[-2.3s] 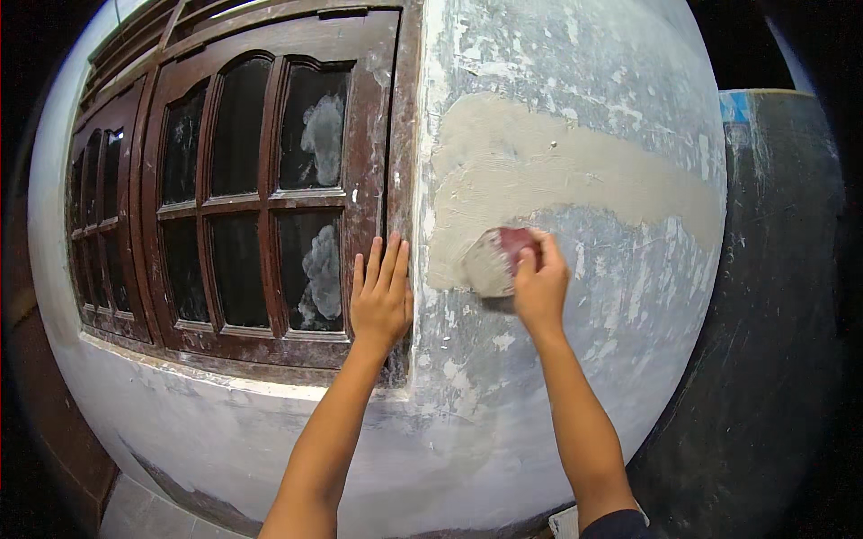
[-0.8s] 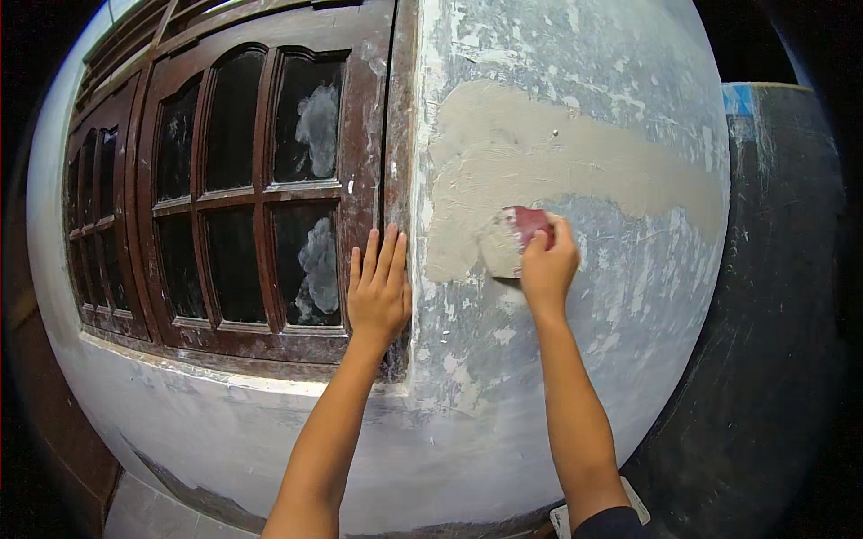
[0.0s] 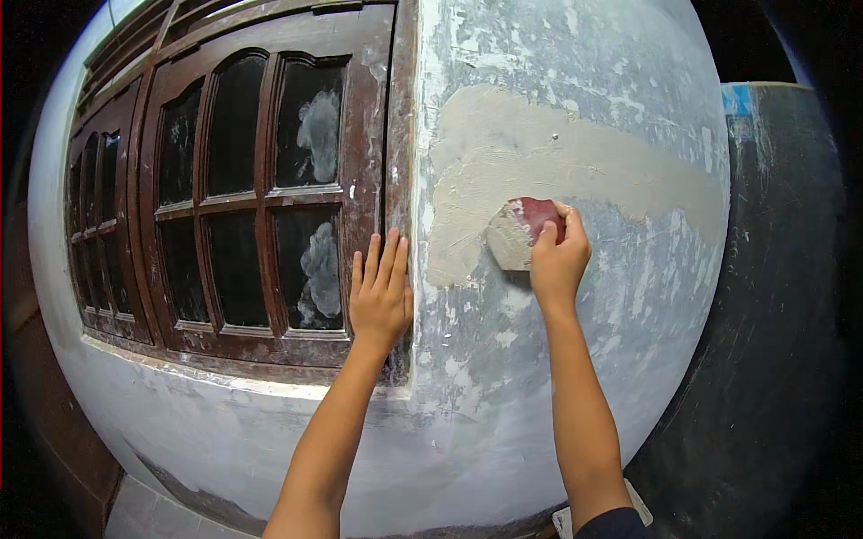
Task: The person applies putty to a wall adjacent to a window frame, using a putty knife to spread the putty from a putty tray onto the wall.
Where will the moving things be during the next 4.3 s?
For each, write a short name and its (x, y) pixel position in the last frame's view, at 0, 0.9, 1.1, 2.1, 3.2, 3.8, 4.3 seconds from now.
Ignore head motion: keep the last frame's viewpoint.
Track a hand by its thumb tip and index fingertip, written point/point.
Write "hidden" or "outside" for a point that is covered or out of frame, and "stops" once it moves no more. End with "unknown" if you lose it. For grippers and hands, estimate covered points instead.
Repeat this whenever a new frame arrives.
red putty knife: (522, 232) (480, 234) (514, 235) (546, 250) (607, 426) (605, 489) (616, 501)
left hand: (400, 278)/(400, 239) (397, 278)/(398, 238) (397, 280)/(398, 239) (394, 279)/(394, 240) (566, 457)/(578, 443) (557, 502)/(566, 488) (552, 522)/(557, 509)
right hand: (545, 225)/(543, 206) (519, 226)/(518, 206) (536, 227)/(538, 210) (570, 252)/(574, 237) (620, 428)/(623, 421) (611, 490)/(613, 488) (622, 500)/(625, 498)

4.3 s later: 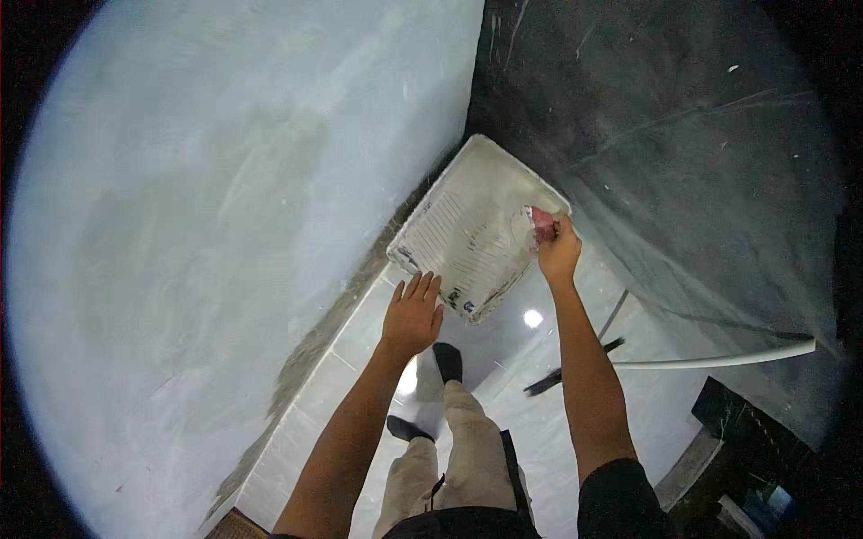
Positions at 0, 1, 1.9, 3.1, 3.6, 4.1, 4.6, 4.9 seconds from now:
red putty knife: (533, 226) (510, 238) (493, 263) (411, 336) (633, 530) (645, 523) outside outside
right hand: (542, 225)/(547, 220) (518, 243)/(514, 231) (494, 262)/(497, 258) (460, 332)/(470, 306) (661, 489)/(684, 471) (647, 482)/(657, 493) outside outside

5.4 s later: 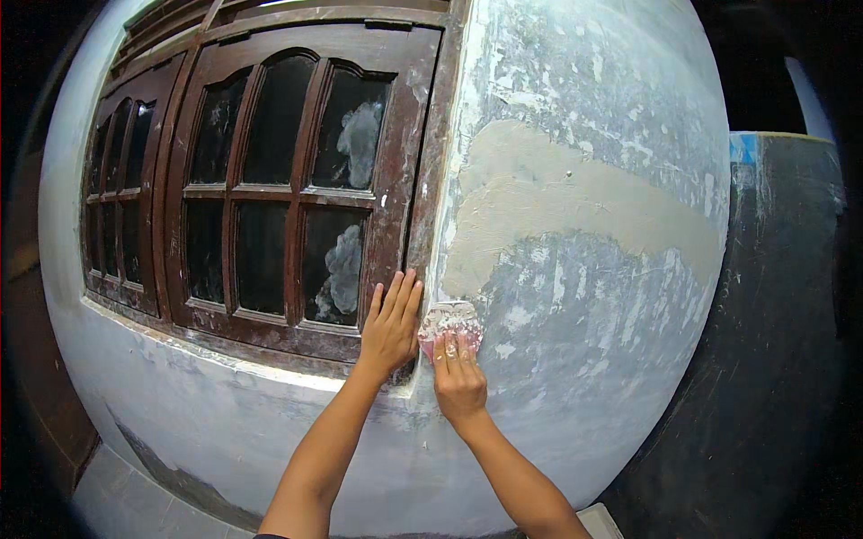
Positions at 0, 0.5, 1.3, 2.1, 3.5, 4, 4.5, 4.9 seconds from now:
red putty knife: (450, 327) (445, 338) (492, 281) (505, 290) (453, 272) (442, 288) (456, 253) (459, 256)
right hand: (436, 359)/(440, 338) (433, 365)/(435, 344) (515, 281)/(509, 242) (520, 295)/(529, 259) (477, 263)/(451, 231) (464, 281)/(435, 258) (475, 249)/(451, 222) (476, 249)/(456, 223)

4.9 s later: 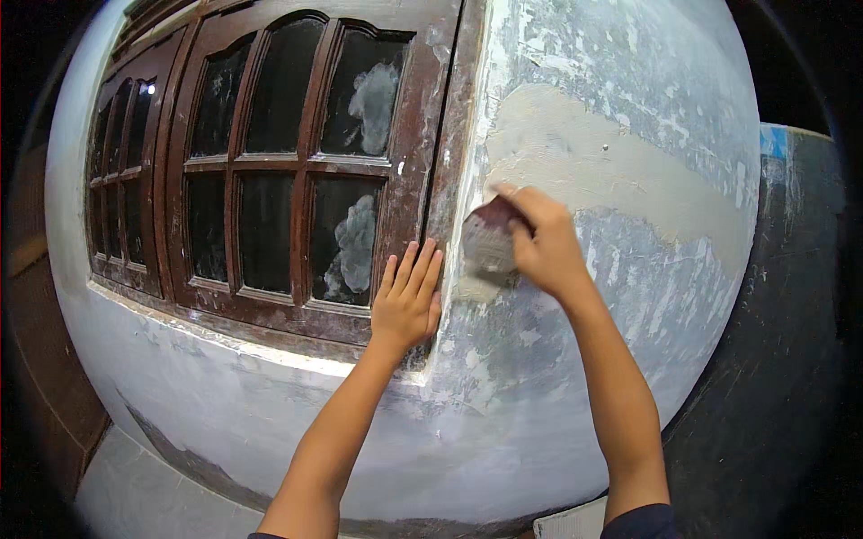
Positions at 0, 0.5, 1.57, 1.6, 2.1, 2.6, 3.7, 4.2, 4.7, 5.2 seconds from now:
red putty knife: (492, 234) (496, 242) (504, 292) (517, 297) (527, 305) (539, 301) (489, 280) (489, 296) (518, 293) (545, 292)
right hand: (512, 227)/(490, 194) (523, 232)/(508, 198) (531, 302)/(550, 285) (533, 303)/(551, 287) (544, 312)/(562, 296) (550, 307)/(569, 292) (517, 290)/(536, 268) (507, 302)/(524, 280) (535, 299)/(553, 282) (558, 297)/(576, 280)

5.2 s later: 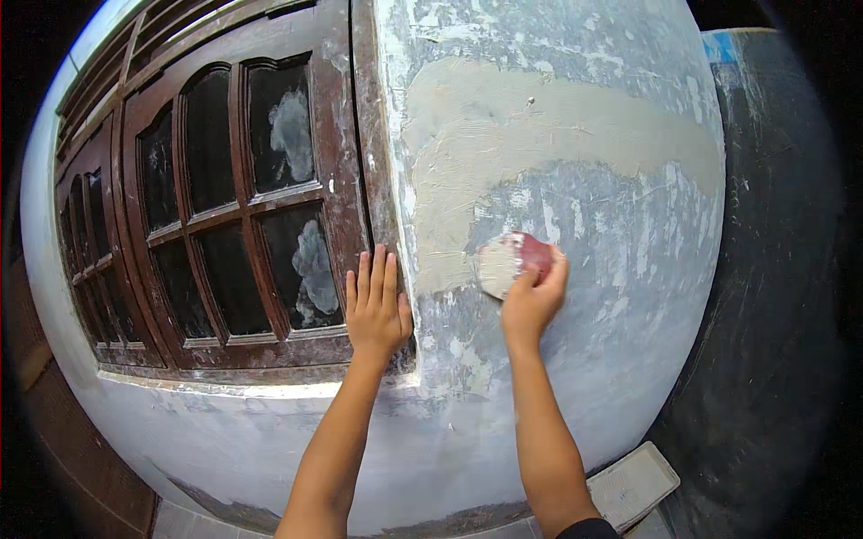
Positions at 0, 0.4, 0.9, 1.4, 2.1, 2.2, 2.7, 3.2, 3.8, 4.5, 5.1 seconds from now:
red putty knife: (514, 264) (518, 265) (482, 271) (500, 272) (460, 253) (461, 244) (512, 262) (544, 321) (618, 407) (633, 447) (616, 475)
right hand: (529, 266)/(543, 243) (530, 264)/(542, 242) (511, 267)/(520, 243) (521, 272)/(532, 252) (495, 250)/(502, 225) (486, 241)/(493, 215) (527, 258)/(537, 239) (564, 319)/(567, 303) (632, 412)/(636, 399) (639, 450)/(642, 444) (620, 476)/(621, 475)

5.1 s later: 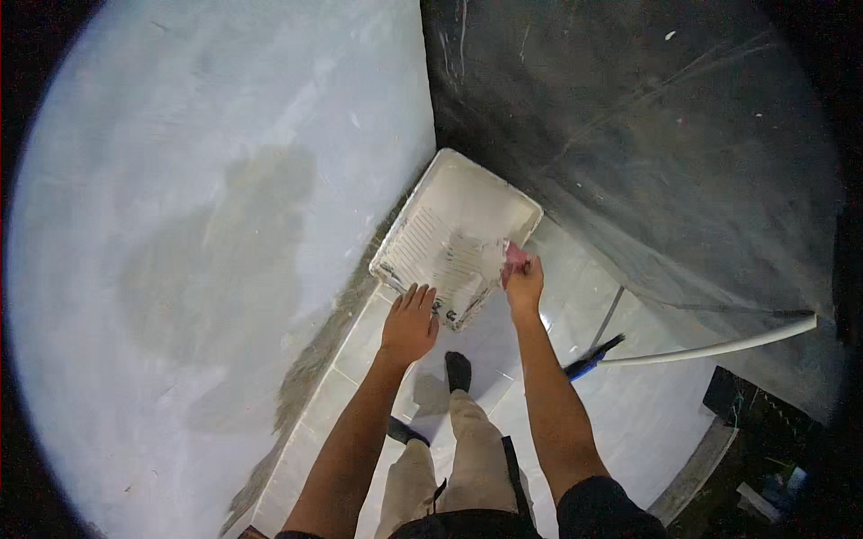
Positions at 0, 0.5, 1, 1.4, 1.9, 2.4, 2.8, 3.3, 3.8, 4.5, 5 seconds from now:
red putty knife: (504, 260) (492, 235) (499, 245) (502, 251) (500, 250) (498, 261) (470, 289) (404, 253) (328, 400) hidden hidden
left hand: (434, 317)/(430, 289) (444, 314)/(438, 290) (446, 328)/(440, 307) (440, 338)/(436, 316) (439, 342)/(433, 321) (436, 351)/(430, 330) (413, 356)/(405, 334) (342, 346)/(328, 310) (297, 538)/outside unknown
right hand: (513, 260)/(512, 258) (504, 231)/(497, 225) (506, 245)/(503, 239) (510, 254)/(504, 243) (509, 249)/(502, 237) (502, 264)/(502, 258) (482, 280)/(477, 277) (431, 247)/(420, 229) (407, 414)/(391, 322) unknown

